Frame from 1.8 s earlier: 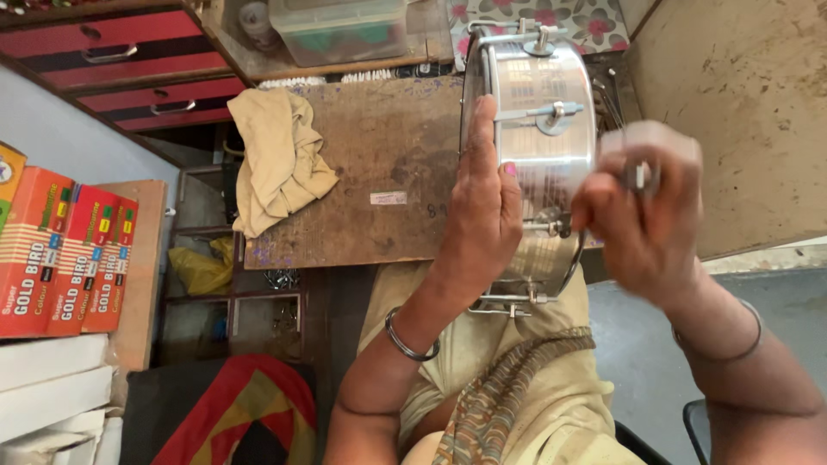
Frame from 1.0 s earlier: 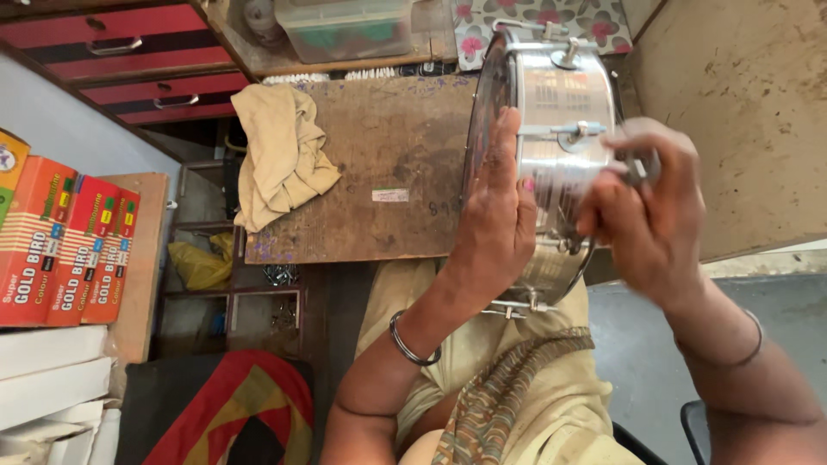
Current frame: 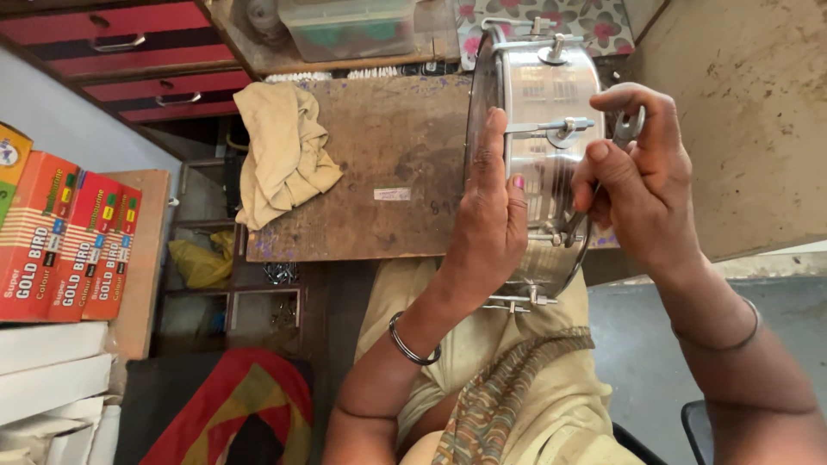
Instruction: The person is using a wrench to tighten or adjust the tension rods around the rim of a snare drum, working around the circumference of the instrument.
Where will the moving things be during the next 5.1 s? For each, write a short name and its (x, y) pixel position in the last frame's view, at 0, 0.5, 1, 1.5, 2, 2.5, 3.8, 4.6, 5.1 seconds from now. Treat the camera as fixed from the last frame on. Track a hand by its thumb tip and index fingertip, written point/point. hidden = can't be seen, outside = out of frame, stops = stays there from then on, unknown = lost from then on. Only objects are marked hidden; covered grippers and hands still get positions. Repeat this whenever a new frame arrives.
steel drum with tension rods: (539, 168) (537, 165) (542, 162) (544, 162) (546, 164) (562, 159) (559, 156) (538, 170) (533, 180)
open-ended steel wrench: (598, 178) (590, 256) (597, 188) (603, 258) (617, 158) (611, 270) (624, 252) (665, 182) (663, 211)
left hand: (512, 185)/(492, 116) (507, 183)/(485, 111) (520, 181)/(495, 113) (516, 187)/(495, 119) (519, 183)/(499, 118) (532, 179)/(513, 120) (536, 177)/(509, 111) (531, 185)/(488, 123) (525, 203)/(478, 142)
right hand: (598, 146)/(601, 110) (580, 254)/(577, 259) (603, 152)/(606, 119) (600, 264)/(604, 272) (632, 124)/(643, 97) (600, 290)/(616, 296) (621, 257)/(645, 266) (703, 146)/(715, 136) (703, 176)/(714, 164)

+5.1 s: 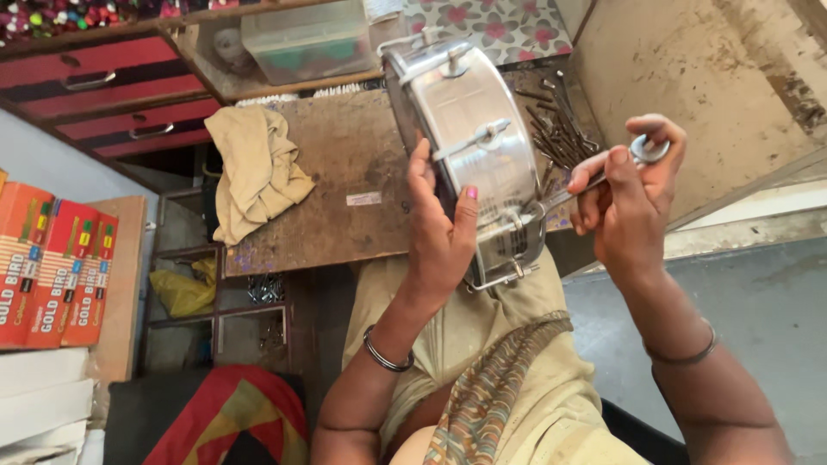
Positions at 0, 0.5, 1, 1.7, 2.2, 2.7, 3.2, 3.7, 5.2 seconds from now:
steel drum with tension rods: (476, 161) (469, 166) (476, 168) (494, 172) (498, 171) (495, 170) (498, 173) (491, 165) (497, 170)
open-ended steel wrench: (596, 180) (585, 201) (644, 172) (563, 157) (555, 123) (585, 110) (583, 175) (624, 163) (566, 126)
left hand: (471, 183)/(423, 132) (452, 181)/(407, 129) (457, 188)/(415, 134) (480, 202)/(445, 142) (483, 206)/(451, 148) (480, 207)/(448, 149) (486, 216)/(454, 157) (482, 210)/(446, 152) (486, 217)/(453, 156)
right hand: (622, 143)/(632, 133) (604, 171)/(608, 154) (675, 151)/(691, 123) (546, 148)/(564, 107) (537, 101)/(543, 47) (570, 90)/(582, 45) (586, 162)/(604, 148) (647, 144)/(681, 96) (568, 89)/(573, 59)

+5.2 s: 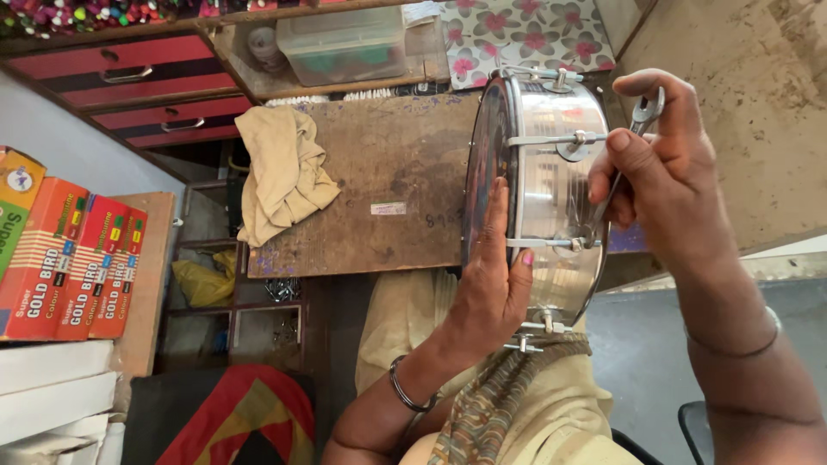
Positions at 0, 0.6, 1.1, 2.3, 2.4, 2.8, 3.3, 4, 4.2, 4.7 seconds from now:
steel drum with tension rods: (540, 207) (533, 208) (526, 198) (525, 198) (526, 200) (530, 199) (530, 196) (505, 192) (504, 209) (502, 236)
open-ended steel wrench: (622, 165) (627, 214) (639, 219) (604, 236) (619, 253) (613, 236) (612, 184) (609, 232) (558, 301) hidden
left hand: (524, 255)/(494, 188) (512, 253)/(479, 187) (504, 239)/(467, 176) (502, 238)/(463, 176) (501, 242)/(460, 177) (507, 249)/(467, 183) (510, 233)/(473, 168) (466, 165)/(428, 108) (470, 192)/(439, 130) (460, 250)/(436, 189)
right hand: (629, 128)/(636, 93) (616, 188)/(644, 150) (631, 205)/(670, 166) (587, 246)/(619, 215) (605, 261)/(641, 229) (599, 235)/(641, 204) (604, 171)/(628, 129) (618, 190)/(606, 204) (545, 248)/(542, 261) (522, 256)/(505, 259)

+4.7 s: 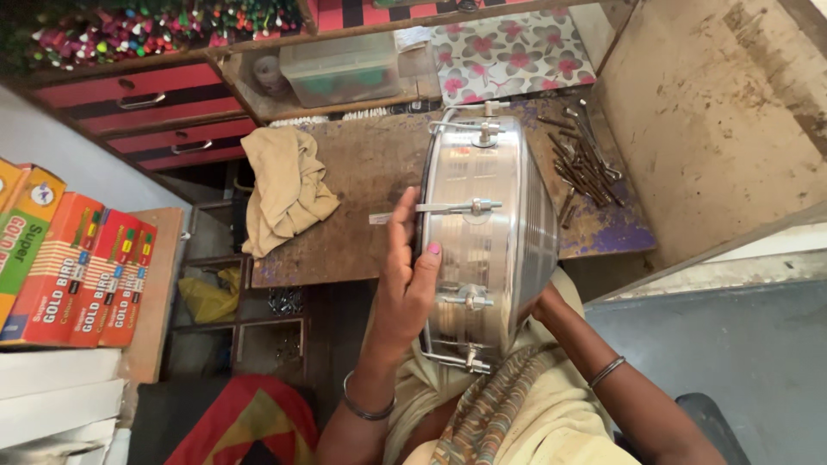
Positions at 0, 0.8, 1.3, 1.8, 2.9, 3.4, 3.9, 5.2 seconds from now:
steel drum with tension rods: (485, 239) (474, 204) (463, 194) (463, 190) (484, 194) stops
open-ended steel wrench: hidden hidden (565, 210) (594, 219) (551, 152) (554, 158) (549, 232) (552, 156)
left hand: (434, 245)/(411, 189) (433, 249)/(415, 210) (435, 218)/(442, 197) (438, 218)/(447, 190) (468, 231)/(484, 210) (466, 235)/(485, 212) (469, 235)/(484, 218) (470, 233)/(487, 212)
right hand: (510, 261)/(495, 264) (522, 199)/(508, 196) (563, 172)/(561, 185) (620, 215)/(650, 179) (545, 106)/(547, 83) (561, 107)/(562, 87) (553, 210)/(549, 225) (553, 112)/(558, 100)

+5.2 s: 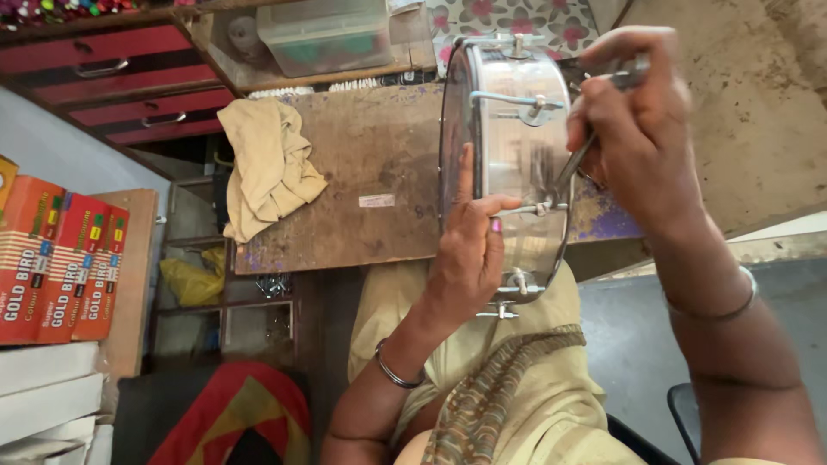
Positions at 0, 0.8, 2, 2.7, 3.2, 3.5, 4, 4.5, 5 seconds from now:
open-ended steel wrench: (591, 137) (576, 146) (614, 197) (614, 211) (600, 255) (626, 225) (630, 138) (616, 216) (607, 171)
left hand: (491, 222)/(512, 199) (493, 235)/(512, 209) (497, 227)/(515, 208) (494, 226)/(513, 204) (493, 222)/(509, 198) (501, 222)/(517, 202) (504, 226)/(519, 203) (507, 219)/(521, 200) (500, 229)/(514, 205)
right hand: (595, 85)/(601, 72) (576, 95)/(579, 79) (619, 168)/(644, 149) (638, 175)/(668, 161) (582, 271)/(600, 286) (630, 219)/(678, 205) (636, 87)/(645, 67) (615, 202)/(644, 192) (615, 134)/(636, 120)

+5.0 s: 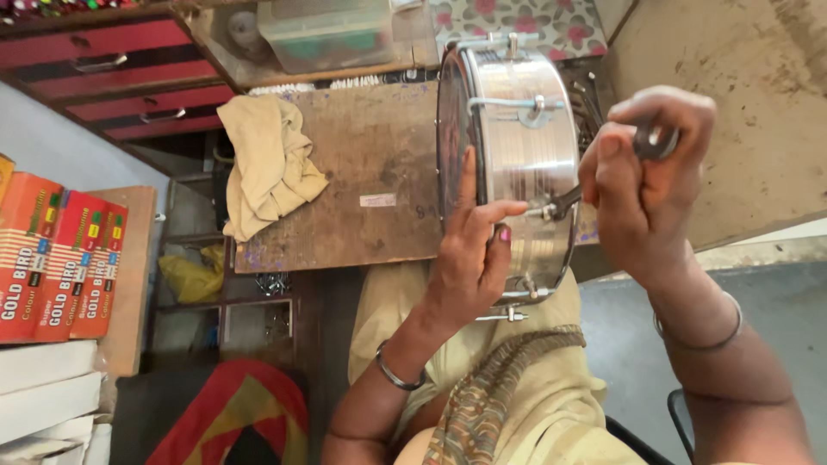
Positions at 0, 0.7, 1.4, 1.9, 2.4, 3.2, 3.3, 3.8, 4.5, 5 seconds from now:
steel drum with tension rods: (513, 173) (499, 184) (506, 192) (512, 217) (480, 236) (474, 196) (480, 197) (474, 172) stops
open-ended steel wrench: (607, 173) (603, 175) (606, 209) (613, 198) hidden hidden hidden (580, 173) (546, 197) (561, 188)
left hand: (500, 229)/(515, 206) (454, 128)/(456, 112) (476, 187)/(446, 144) (476, 234)/(444, 180) (442, 256)/(419, 205) (421, 249)/(400, 209) (428, 243)/(405, 200) (435, 198)/(406, 169) (440, 201)/(408, 184) (437, 199)/(411, 177)
right hand: (616, 136)/(636, 123) (602, 140)/(620, 124) (611, 183)/(631, 160) (626, 151)/(606, 154) (522, 218)/(515, 219) (511, 147)/(502, 157) (515, 150)/(509, 159) (550, 165)/(549, 152) (504, 184)/(507, 173) (538, 185)/(517, 173)

